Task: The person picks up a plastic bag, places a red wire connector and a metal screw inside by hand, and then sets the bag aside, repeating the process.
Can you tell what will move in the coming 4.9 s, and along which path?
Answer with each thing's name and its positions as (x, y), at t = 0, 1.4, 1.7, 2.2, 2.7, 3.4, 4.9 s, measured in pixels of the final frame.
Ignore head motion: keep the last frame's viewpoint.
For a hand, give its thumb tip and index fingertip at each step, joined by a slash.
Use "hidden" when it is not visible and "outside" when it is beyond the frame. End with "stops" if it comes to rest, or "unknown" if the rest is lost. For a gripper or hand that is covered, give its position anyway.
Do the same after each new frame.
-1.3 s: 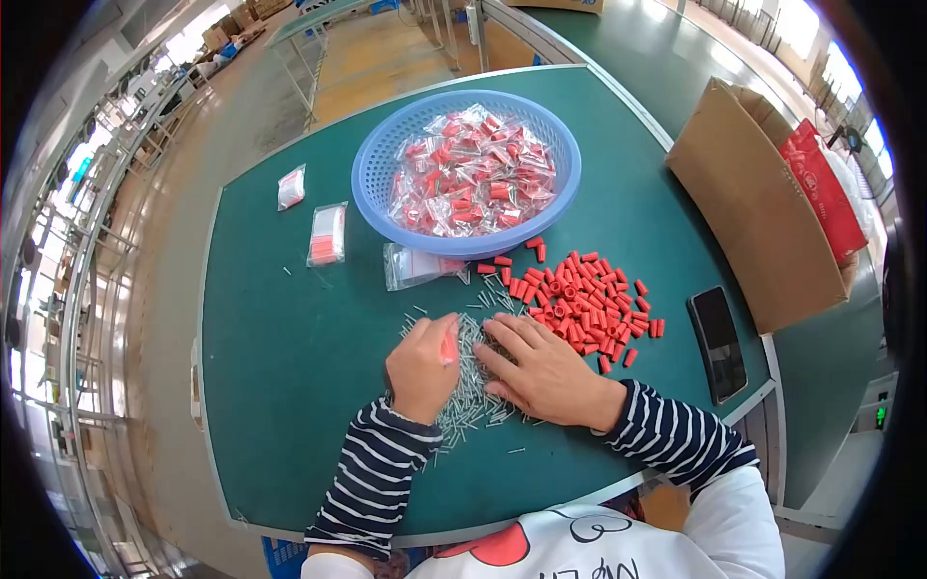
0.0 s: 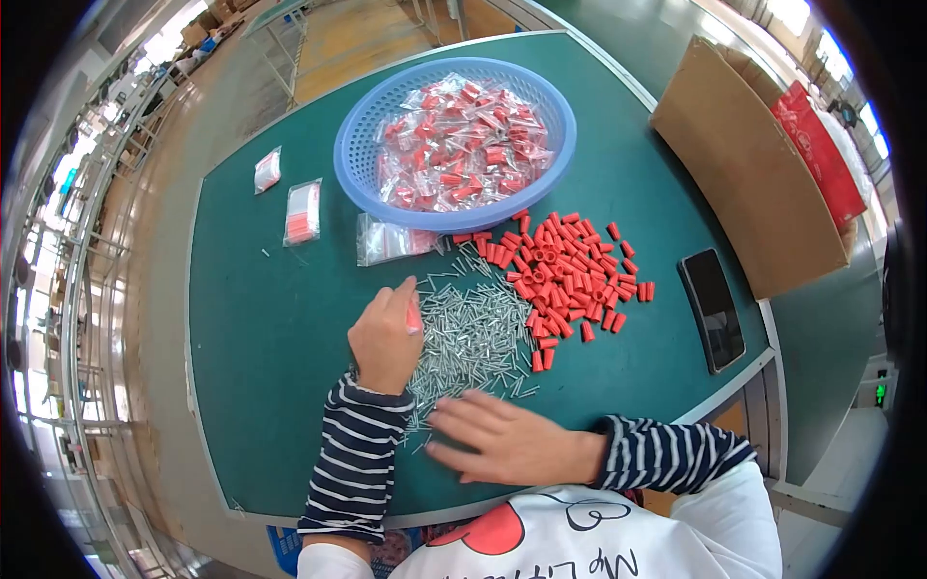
bundle of empty zip bags: (413, 314) (429, 407) (442, 408) (451, 431) (476, 422) (477, 432) (479, 468)
small clear zip bag: hidden (505, 388) (504, 391) (494, 378) (517, 383) (521, 389) (518, 452)
left hand: (414, 299)/(414, 280) (450, 365)/(466, 350) (493, 392)/(494, 377) (500, 398)/(488, 394) (512, 404)/(509, 391) (506, 408)/(503, 409) (524, 464)/(514, 434)
right hand: (466, 478)/(437, 445) (503, 392)/(500, 387) (509, 389)/(504, 383) (524, 396)/(519, 382) (532, 397)/(530, 386) (536, 424)/(527, 403) (526, 401)/(522, 390)

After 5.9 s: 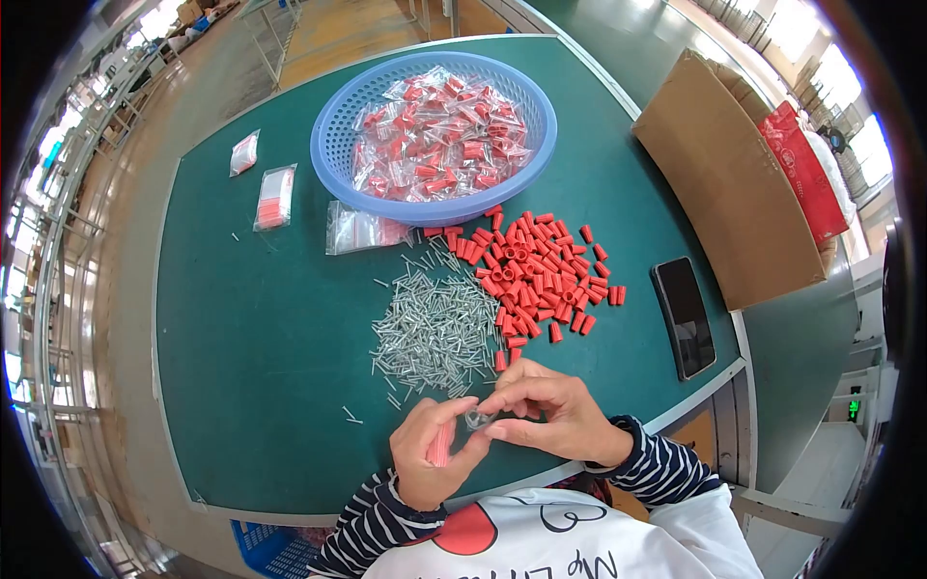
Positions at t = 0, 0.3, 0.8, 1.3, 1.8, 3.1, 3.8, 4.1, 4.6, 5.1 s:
bundle of empty zip bags: (439, 443) (445, 446) (447, 448) (444, 445) (441, 444) (428, 448) (425, 452) (427, 445) (407, 442) (413, 443)
small clear zip bag: (478, 420) (486, 420) (487, 425) (482, 422) (476, 419) (473, 431) (483, 420) (479, 414) (470, 181) hidden
red wire connector: (516, 358) (516, 358) (510, 376) (502, 396) (492, 420) hidden hidden hidden hidden hidden
left hand: (486, 429)/(470, 399) (491, 432)/(476, 402) (495, 432)/(476, 410) (491, 431)/(475, 407) (486, 430)/(471, 399) (494, 446)/(466, 432) (472, 424)/(465, 417) (475, 426)/(465, 417) (427, 410)/(442, 402) (426, 414)/(453, 383)
right hand: (495, 430)/(485, 414) (553, 356)/(548, 340) (529, 376)/(524, 361) (520, 372)/(508, 352) (495, 436)/(479, 413) (495, 430)/(484, 421) (500, 420)/(494, 411) (495, 416)/(493, 406) (528, 248)/(517, 228) (448, 430)/(443, 412)

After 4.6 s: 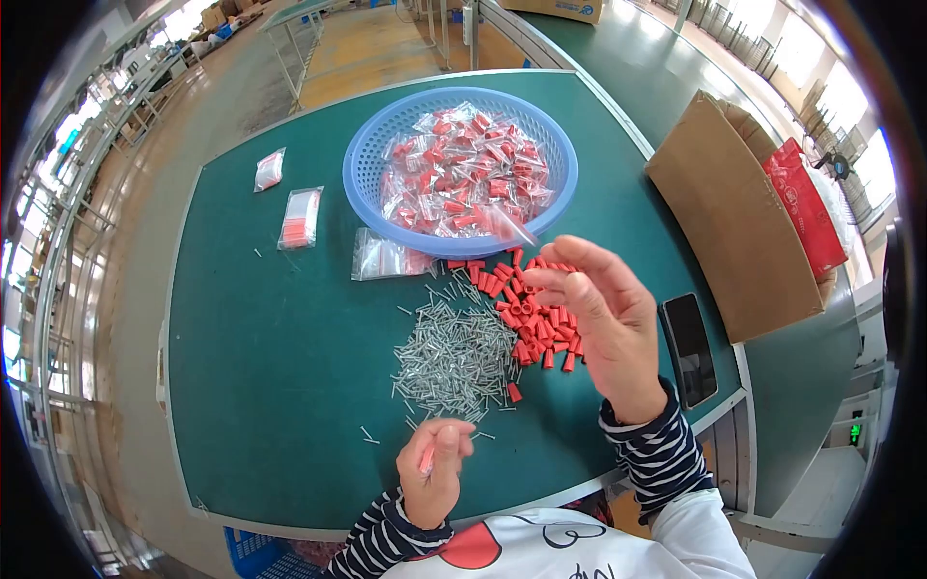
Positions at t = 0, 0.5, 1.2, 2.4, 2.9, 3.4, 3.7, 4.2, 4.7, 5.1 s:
bundle of empty zip bags: (426, 462) (435, 462) (439, 450) (438, 454) (445, 468) (464, 457) (457, 460) (456, 458) (462, 463) (469, 470)
small clear zip bag: hidden hidden (477, 448) (500, 439) (486, 416) (499, 421) (502, 417) (505, 423) stops
left hand: (447, 432)/(460, 426) (450, 436)/(474, 408) (452, 419)/(482, 396) (488, 430)/(484, 419) (491, 435)/(474, 437) (499, 439)/(493, 426) (492, 444)/(492, 428) (487, 436)/(484, 434) (496, 444)/(492, 444) (503, 451)/(501, 448)
right hand: (554, 289)/(545, 270) (466, 452)/(462, 435) (471, 443)/(468, 432) (502, 428)/(498, 417) (510, 429)/(505, 419) (508, 428)/(508, 420) (506, 437)/(508, 428) (513, 443)/(517, 431) (513, 455)/(519, 435) (518, 454)/(520, 437)

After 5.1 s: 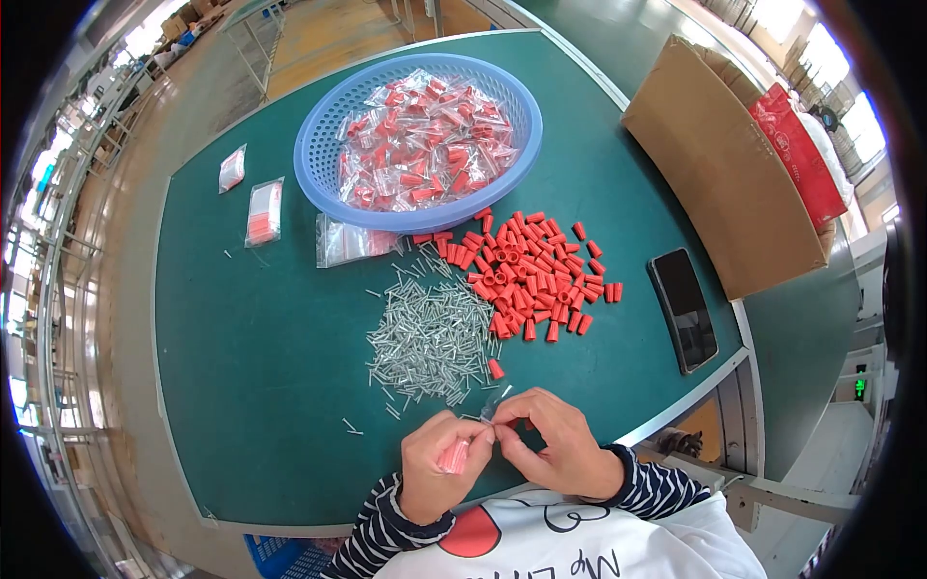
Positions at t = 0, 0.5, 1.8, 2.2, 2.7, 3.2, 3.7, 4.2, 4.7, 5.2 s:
bundle of empty zip bags: (452, 457) (461, 464) (449, 484) (430, 493) (422, 484) (424, 458) (438, 443) (442, 445) stops
small clear zip bag: (492, 407) (489, 416) (481, 457) (469, 470) (459, 464) (460, 431) (473, 415) (475, 422) stops
small bunch of metal screws: hidden hidden hidden hidden hidden (474, 381) (488, 413) (478, 423) (473, 424) hidden
left hand: (486, 435)/(484, 432) (487, 438)/(482, 434) (487, 473)/(479, 438) (475, 482)/(464, 453) (469, 477)/(456, 447) (473, 446)/(453, 412) (487, 428)/(467, 392) (486, 431)/(471, 395) stops
right hand: (502, 438)/(501, 420) (518, 449)/(494, 430) (510, 473)/(485, 460) (471, 413)/(457, 398) (463, 403)/(458, 392) (477, 394)/(471, 385) (492, 423)/(477, 409) (495, 435)/(474, 411) (543, 357)/(535, 339) (509, 371)/(497, 347)

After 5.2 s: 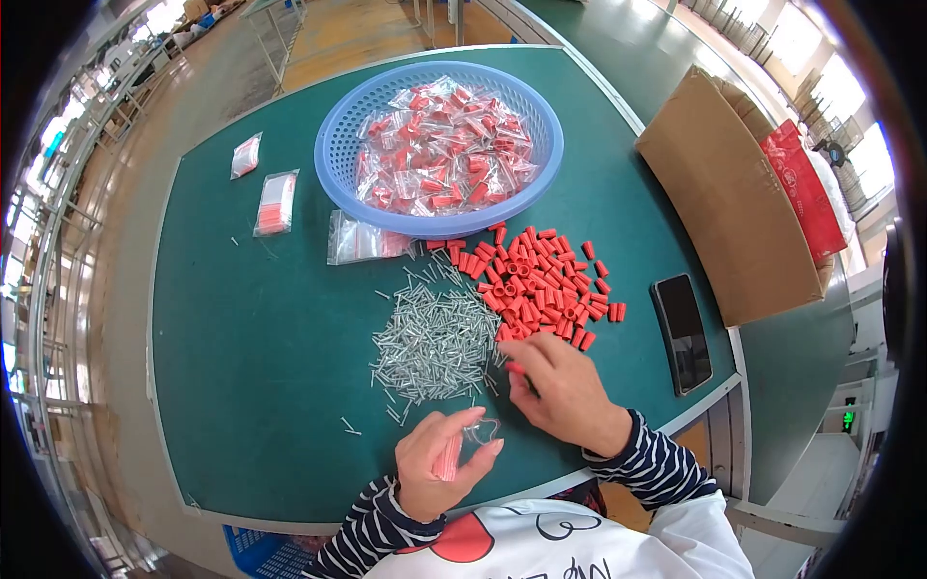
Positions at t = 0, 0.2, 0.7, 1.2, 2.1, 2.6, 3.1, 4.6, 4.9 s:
bundle of empty zip bags: (446, 456) (446, 455) (443, 446) (447, 452) (434, 454) (437, 460) (392, 446) (421, 438) (419, 428)
small clear zip bag: hidden hidden hidden hidden hidden hidden hidden (454, 431) (474, 414)
red wire connector: (514, 368) (512, 376) (505, 403) (480, 422) hidden hidden hidden hidden hidden
left hand: (492, 445)/(476, 409) (491, 443)/(475, 407) (488, 436)/(471, 400) (490, 438)/(475, 400) (484, 433)/(472, 423) (478, 433)/(468, 422) (406, 411)/(426, 388) (425, 406)/(454, 385) (403, 391)/(428, 373)
right hand: (513, 382)/(504, 357) (514, 357)/(505, 332) (506, 421)/(489, 395) (510, 437)/(495, 410) (503, 426)/(497, 417) (500, 427)/(494, 423) (496, 321)/(487, 299) (458, 424)/(457, 414) (476, 405)/(469, 395)

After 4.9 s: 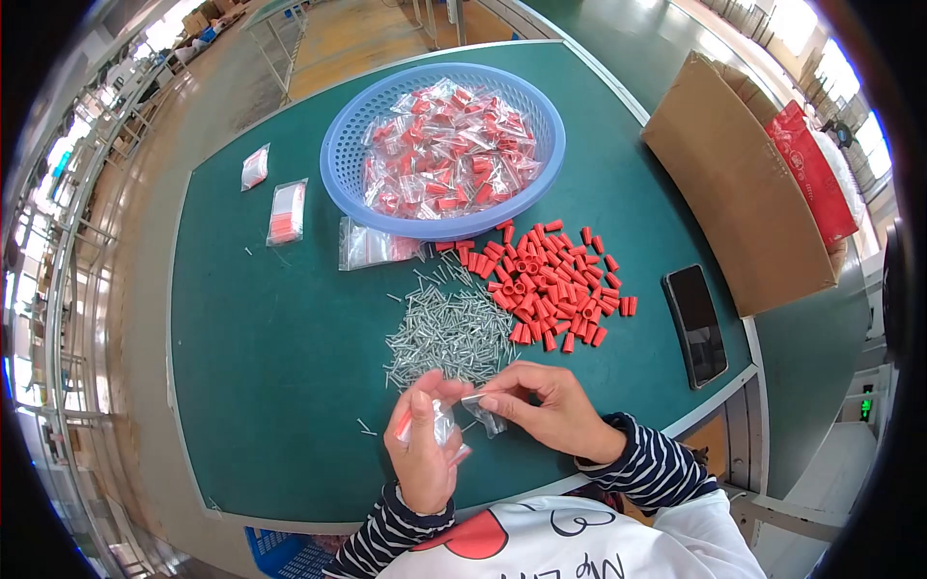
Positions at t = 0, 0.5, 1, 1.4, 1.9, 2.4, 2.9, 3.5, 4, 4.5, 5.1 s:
bundle of empty zip bags: (432, 427) (434, 436) (446, 445) (444, 445) (447, 459) (457, 464) (467, 451) (472, 457) (470, 476) (460, 470) (463, 464)
small clear zip bag: (485, 413) (499, 425) (510, 432) (510, 430) (491, 397) (493, 410) (510, 411) (513, 417) (513, 452) (504, 454) (499, 448)
left hand: (414, 391)/(440, 374) (476, 418)/(477, 404) (492, 424)/(485, 399) (490, 422)/(484, 409) (492, 426)/(479, 421) (491, 429)/(483, 425) (487, 424)/(488, 415) (500, 440)/(497, 437) (511, 474)/(510, 434) (514, 468)/(501, 438) (512, 461)/(497, 434)
right hand: (487, 404)/(480, 394) (496, 411)/(497, 402) (504, 416)/(499, 409) (513, 412)/(503, 406) (521, 414)/(515, 400) (507, 429)/(506, 417) (513, 440)/(521, 431) (530, 456)/(512, 436) (536, 471)/(518, 463) (504, 392)/(494, 381) (494, 380)/(490, 371)

